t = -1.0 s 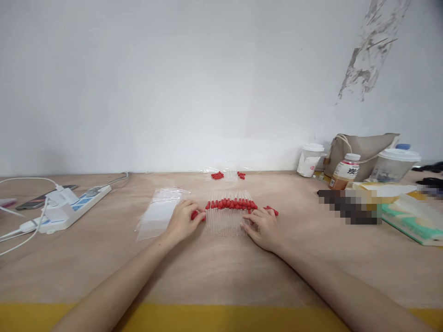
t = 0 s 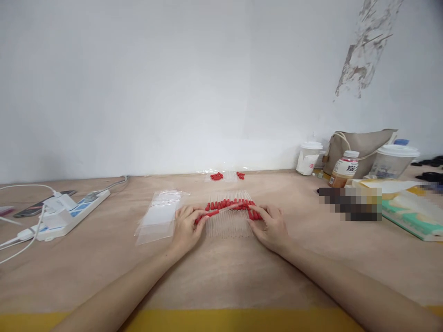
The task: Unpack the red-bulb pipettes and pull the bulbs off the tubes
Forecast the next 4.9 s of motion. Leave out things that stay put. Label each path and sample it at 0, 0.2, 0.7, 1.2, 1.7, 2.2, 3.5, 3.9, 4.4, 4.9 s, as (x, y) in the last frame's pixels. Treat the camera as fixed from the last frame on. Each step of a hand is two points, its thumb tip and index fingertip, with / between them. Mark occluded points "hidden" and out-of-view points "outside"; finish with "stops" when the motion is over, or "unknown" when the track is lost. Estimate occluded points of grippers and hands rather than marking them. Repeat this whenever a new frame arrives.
red rubber bulb: (213, 213) (221, 226) (224, 234) (226, 240) (203, 217) (179, 207) hidden hidden hidden hidden
clear pipette tube: (228, 208) (236, 223) (238, 234) (238, 239) (252, 219) (248, 213) hidden hidden hidden hidden
red rubber bulb: hidden hidden hidden hidden hidden (208, 207) hidden (215, 216) (226, 230) (228, 236)
clear pipette tube: hidden hidden hidden hidden hidden hidden (224, 200) (228, 209) (240, 230) (238, 237)
left hand: (206, 216)/(207, 215) (213, 229)/(215, 227) (223, 239)/(227, 231) (224, 239)/(223, 244) (199, 218)/(204, 215) (178, 209)/(176, 204) (224, 199)/(219, 205) (211, 218)/(211, 219) (222, 232)/(222, 230) (229, 236)/(225, 238)
right hand: (251, 220)/(250, 209) (244, 234)/(240, 221) (243, 234)/(240, 235) (246, 237)/(244, 242) (256, 220)/(253, 222) (251, 215)/(248, 216) (260, 214)/(258, 218) (252, 222)/(251, 202) (243, 232)/(237, 228) (243, 236)/(240, 238)

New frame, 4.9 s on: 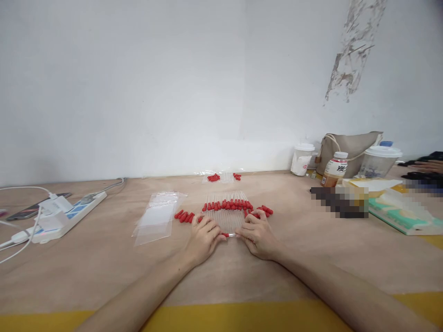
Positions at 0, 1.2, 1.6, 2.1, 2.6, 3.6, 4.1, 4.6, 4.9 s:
red rubber bulb: (225, 234) (178, 205) (178, 214) hidden hidden hidden hidden hidden hidden
clear pipette tube: (234, 235) (244, 215) (242, 222) hidden hidden hidden hidden hidden hidden
red rubber bulb: hidden (204, 207) (204, 207) (204, 207) (203, 204) (218, 232) (220, 237) (203, 226) (176, 204)
clear pipette tube: hidden hidden hidden hidden (206, 197) (231, 232) (230, 236) (242, 220) (245, 213)
left hand: (226, 234)/(222, 236) (176, 208)/(176, 203) (183, 211)/(181, 214) (198, 205)/(194, 208) (205, 202)/(200, 210) (218, 235)/(219, 229) (213, 235)/(218, 240) (197, 226)/(203, 224) (173, 206)/(175, 200)
right hand: (239, 234)/(236, 236) (247, 213)/(244, 215) (238, 224)/(245, 224) (244, 219)/(247, 220) (256, 211)/(255, 215) (235, 232)/(231, 232) (237, 236)/(237, 240) (253, 220)/(248, 221) (249, 214)/(245, 213)

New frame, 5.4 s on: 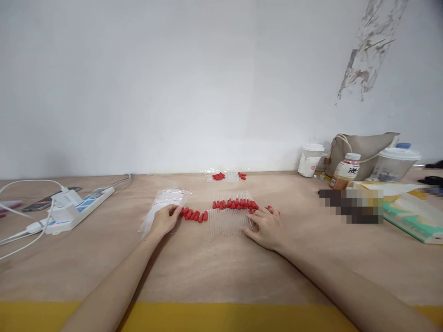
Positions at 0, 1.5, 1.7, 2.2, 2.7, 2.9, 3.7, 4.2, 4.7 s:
red rubber bulb: (215, 205) hidden (219, 208) (227, 230) (228, 236) (228, 239) (183, 202) (181, 209) (176, 212)
clear pipette tube: hidden (237, 188) (236, 197) (239, 231) (238, 236) (238, 239) (249, 212) (248, 221) (249, 221)
left hand: (180, 208)/(181, 210) (231, 194)/(230, 198) (220, 206)/(220, 209) (221, 232)/(223, 233) (228, 237)/(227, 237) (227, 239)/(227, 241) (181, 204)/(184, 197) (185, 207)/(183, 208) (179, 203)/(179, 210)
right hand: (244, 227)/(247, 221) (259, 217)/(256, 215) (257, 219)/(258, 200) (244, 232)/(237, 228) (242, 235)/(240, 237) (243, 237)/(242, 240) (253, 214)/(248, 214) (242, 226)/(246, 220) (243, 226)/(245, 216)

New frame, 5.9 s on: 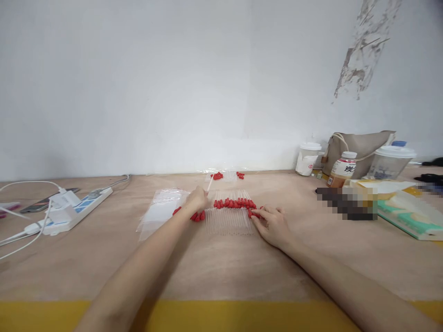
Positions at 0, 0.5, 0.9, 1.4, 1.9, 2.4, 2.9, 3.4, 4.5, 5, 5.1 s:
red rubber bulb: hidden (218, 225) (222, 228) (223, 234) (179, 200) (177, 206) (176, 210) (174, 213) hidden hidden hidden
clear pipette tube: hidden (232, 225) (233, 229) (233, 234) (243, 210) (243, 219) (244, 224) hidden hidden hidden hidden
red rubber bulb: hidden hidden hidden hidden hidden hidden hidden (216, 204) hidden (215, 215) (217, 223)
clear pipette tube: hidden hidden hidden hidden hidden hidden hidden hidden (229, 198) (227, 205) (233, 222)
right hand: (256, 216)/(252, 213) (238, 227)/(233, 218) (239, 228)/(235, 229) (241, 231)/(238, 234) (247, 210)/(243, 211) (232, 228)/(237, 214) (242, 243)/(239, 218) (245, 229)/(243, 215) (243, 235)/(242, 210) (243, 223)/(245, 201) (240, 229)/(239, 206)

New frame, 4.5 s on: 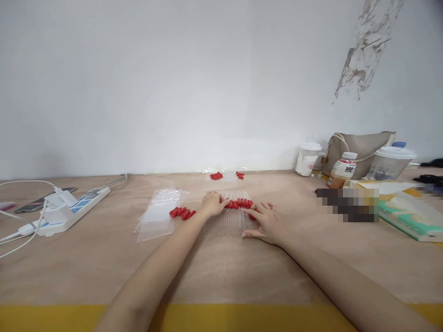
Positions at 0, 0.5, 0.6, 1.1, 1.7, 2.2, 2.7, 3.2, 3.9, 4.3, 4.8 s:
red rubber bulb: hidden (215, 215) (217, 224) (223, 229) (226, 237) (187, 201) (177, 204) (176, 211) hidden hidden hidden
clear pipette tube: (229, 198) (227, 206) (233, 223) (237, 230) (235, 237) (248, 211) (244, 216) (236, 220) hidden hidden hidden
red rubber bulb: hidden hidden hidden hidden hidden hidden hidden hidden (215, 204) (217, 208) (220, 212)
left hand: (229, 200)/(224, 204) (212, 219)/(211, 220) (212, 224)/(213, 225) (225, 233)/(226, 226) (223, 235)/(221, 241) (185, 206)/(190, 200) (178, 206)/(176, 204) (185, 209)/(185, 209) (196, 208)/(196, 207) (235, 209)/(228, 204) (218, 216)/(217, 214)
right hand: (243, 236)/(242, 210) (243, 224)/(245, 202) (240, 229)/(239, 207) (236, 231)/(233, 231) (238, 236)/(237, 239) (253, 211)/(248, 210) (250, 214)/(247, 217) (239, 226)/(244, 218) (241, 228)/(237, 221) (249, 218)/(244, 216) (247, 219)/(248, 202)

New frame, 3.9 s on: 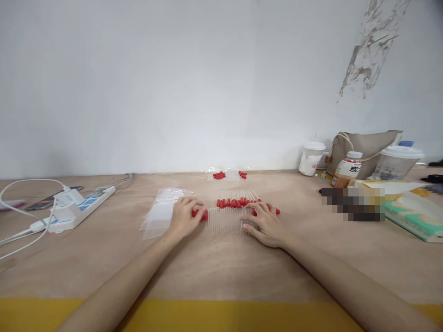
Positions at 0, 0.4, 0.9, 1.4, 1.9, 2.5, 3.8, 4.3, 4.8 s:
red rubber bulb: (219, 203) (221, 206) (223, 211) (229, 225) (232, 230) (218, 229) (180, 209) (176, 210) hidden
clear pipette tube: hidden hidden (234, 202) (242, 225) (241, 231) (248, 228) (244, 219) (245, 220) hidden
left hand: (200, 207)/(199, 205) (238, 208)/(232, 203) (222, 214)/(221, 213) (222, 225)/(226, 225) (232, 230)/(228, 233) (219, 229)/(219, 233) (185, 206)/(181, 206) (178, 201)/(177, 204) (219, 195)/(214, 198)
right hand: (245, 226)/(240, 220) (252, 217)/(248, 214) (251, 218)/(252, 201) (244, 226)/(239, 221) (245, 229)/(243, 232) (253, 227)/(250, 230) (243, 227)/(246, 218) (245, 226)/(248, 218) (253, 230)/(253, 225)

